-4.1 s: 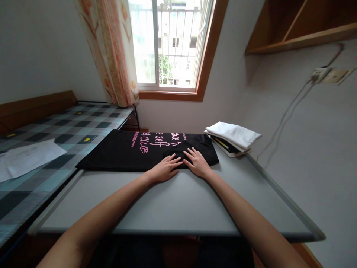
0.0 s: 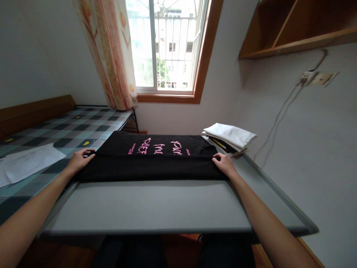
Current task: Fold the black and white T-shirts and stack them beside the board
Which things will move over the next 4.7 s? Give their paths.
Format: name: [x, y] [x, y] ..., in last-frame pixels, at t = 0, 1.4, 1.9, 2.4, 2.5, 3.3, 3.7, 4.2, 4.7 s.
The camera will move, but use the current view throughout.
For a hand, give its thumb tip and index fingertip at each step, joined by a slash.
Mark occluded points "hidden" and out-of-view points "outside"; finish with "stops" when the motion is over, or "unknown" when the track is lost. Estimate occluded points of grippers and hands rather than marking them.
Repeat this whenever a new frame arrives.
left hand: [96, 155]/[94, 151] [155, 161]/[156, 156] [155, 162]/[154, 154] [147, 157]/[146, 151] [148, 159]/[145, 151] [152, 166]/[152, 153] [156, 168]/[159, 158] [165, 182]/[166, 176] [165, 180]/[167, 181]
right hand: [213, 158]/[212, 158] [191, 154]/[192, 155] [203, 151]/[203, 147] [192, 156]/[195, 150] [192, 156]/[194, 151] unknown

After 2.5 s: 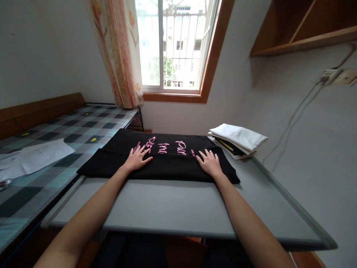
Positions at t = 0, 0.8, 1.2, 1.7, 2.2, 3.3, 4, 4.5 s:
left hand: [152, 157]/[150, 150] [156, 164]/[156, 152] [160, 167]/[163, 157] [169, 182]/[170, 176] [169, 180]/[170, 180] [158, 160]/[158, 151] [155, 157]/[153, 149] [156, 161]/[153, 151]

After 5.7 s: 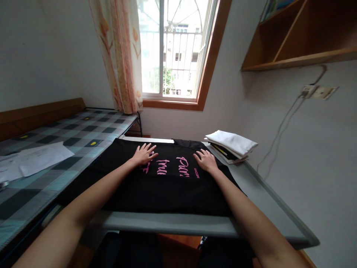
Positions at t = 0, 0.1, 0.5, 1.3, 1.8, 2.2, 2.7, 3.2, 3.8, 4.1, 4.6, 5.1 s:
black T-shirt with pink lettering: [158, 173] [158, 173] [159, 174] [159, 175] [159, 176] [158, 175] [160, 174] [160, 173] [159, 176] [159, 180] [159, 182] [160, 183]
left hand: [158, 154]/[156, 146] [161, 153]/[159, 145] [161, 153]/[159, 147] [159, 157]/[158, 151] [124, 149]/[125, 148] [140, 151]/[139, 150] [152, 149]/[147, 145] [132, 149]/[129, 146] [126, 155]/[123, 151] [124, 159]/[122, 154] [146, 155]/[142, 149] [160, 160]/[159, 153]
right hand: [194, 155]/[197, 152] [193, 151]/[196, 148] [190, 152]/[194, 148] [192, 157]/[195, 152] [200, 159]/[202, 154] [191, 154]/[196, 150] [192, 149]/[196, 146] [202, 153]/[204, 150] [207, 158]/[208, 156] [210, 162]/[210, 159] [210, 162]/[211, 160] [208, 159]/[209, 157]

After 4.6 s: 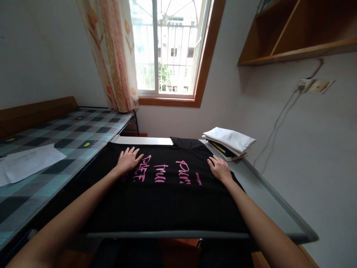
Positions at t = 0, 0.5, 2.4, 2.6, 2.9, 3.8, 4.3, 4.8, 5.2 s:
black T-shirt with pink lettering: [157, 182] [157, 184] [156, 188] [156, 190] [155, 186] stops
left hand: [143, 155]/[138, 149] [158, 160]/[156, 153] [158, 160]/[157, 153] unknown
right hand: [208, 161]/[209, 158] [206, 157]/[207, 155] [191, 136]/[193, 135] [191, 137]/[190, 134] [191, 130]/[188, 128] [187, 168]/[185, 164] [195, 167]/[193, 167] [197, 154]/[198, 150] [196, 154]/[200, 149]

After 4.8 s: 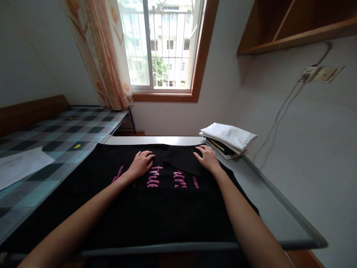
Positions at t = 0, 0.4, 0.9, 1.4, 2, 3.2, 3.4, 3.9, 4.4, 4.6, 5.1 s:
left hand: [153, 160]/[155, 156] [179, 157]/[178, 148] [179, 159]/[177, 149] [159, 149]/[154, 143] [127, 148]/[124, 144] [120, 152]/[120, 146] [120, 151]/[120, 146] [120, 151]/[120, 146] [120, 151]/[119, 146] [119, 151]/[118, 146] [109, 149]/[113, 146]
right hand: [194, 153]/[195, 148] [192, 153]/[197, 147] [186, 153]/[191, 147] [192, 152]/[197, 147] unknown

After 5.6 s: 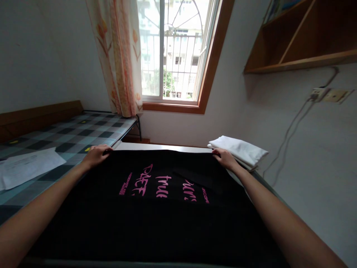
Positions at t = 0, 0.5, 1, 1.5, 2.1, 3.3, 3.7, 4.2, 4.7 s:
black T-shirt with pink lettering: [157, 198] [156, 207] [156, 209] [157, 209] [160, 170] [156, 170] stops
left hand: [110, 154]/[113, 152] [91, 181]/[98, 180] [83, 192]/[90, 191] [105, 201]/[113, 185] [120, 168]/[124, 160] [103, 160]/[106, 158] [104, 164]/[107, 160] [119, 166]/[123, 163] [111, 165]/[117, 160]
right hand: [214, 155]/[211, 154] [229, 185]/[222, 183] [234, 195]/[228, 193] [217, 206]/[214, 190] [200, 170]/[201, 162] [216, 165]/[212, 163] [229, 165]/[226, 161] [209, 166]/[206, 161] [215, 165]/[211, 162]

